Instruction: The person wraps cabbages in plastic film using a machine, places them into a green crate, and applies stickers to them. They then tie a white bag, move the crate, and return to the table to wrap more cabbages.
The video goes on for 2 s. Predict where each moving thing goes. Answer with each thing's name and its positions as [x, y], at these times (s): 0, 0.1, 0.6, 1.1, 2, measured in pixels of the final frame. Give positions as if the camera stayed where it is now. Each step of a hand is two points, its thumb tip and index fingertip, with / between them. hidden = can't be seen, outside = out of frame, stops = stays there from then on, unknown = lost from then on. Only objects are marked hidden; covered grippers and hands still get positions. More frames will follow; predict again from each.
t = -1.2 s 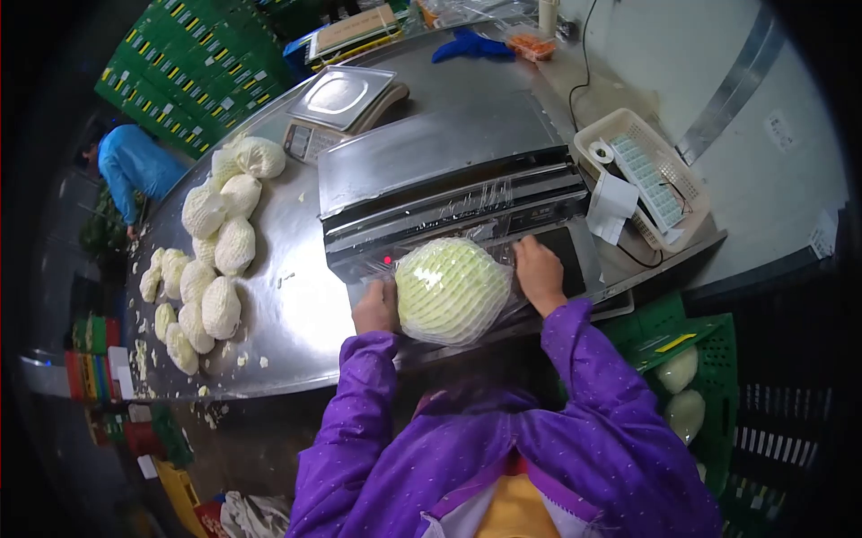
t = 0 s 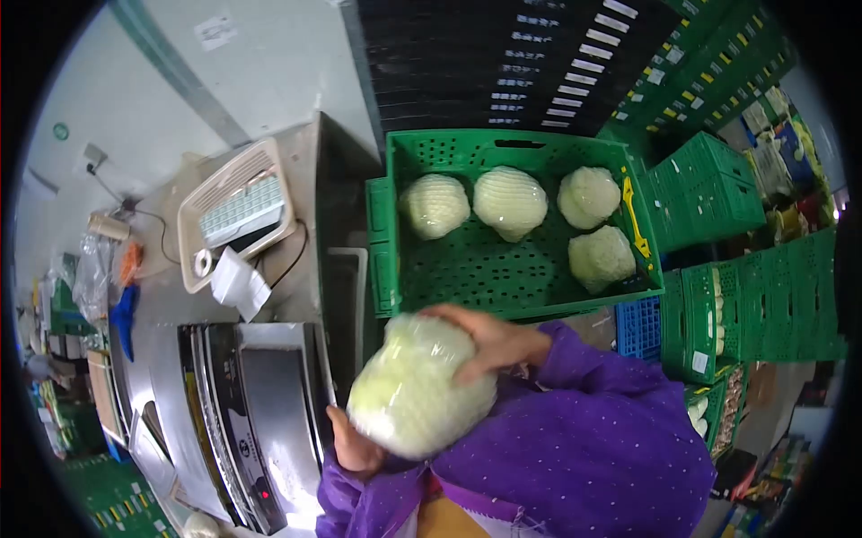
film-wrapped cabbage in foam net: [420, 386] [471, 305] [445, 281] hidden hidden
left hand: [329, 405]/[382, 377] [379, 364]/[411, 338] [367, 416]/[373, 398] outside outside
right hand: [457, 380]/[422, 314] [508, 295]/[491, 249] [458, 267]/[459, 244] [267, 498]/[263, 492] outside

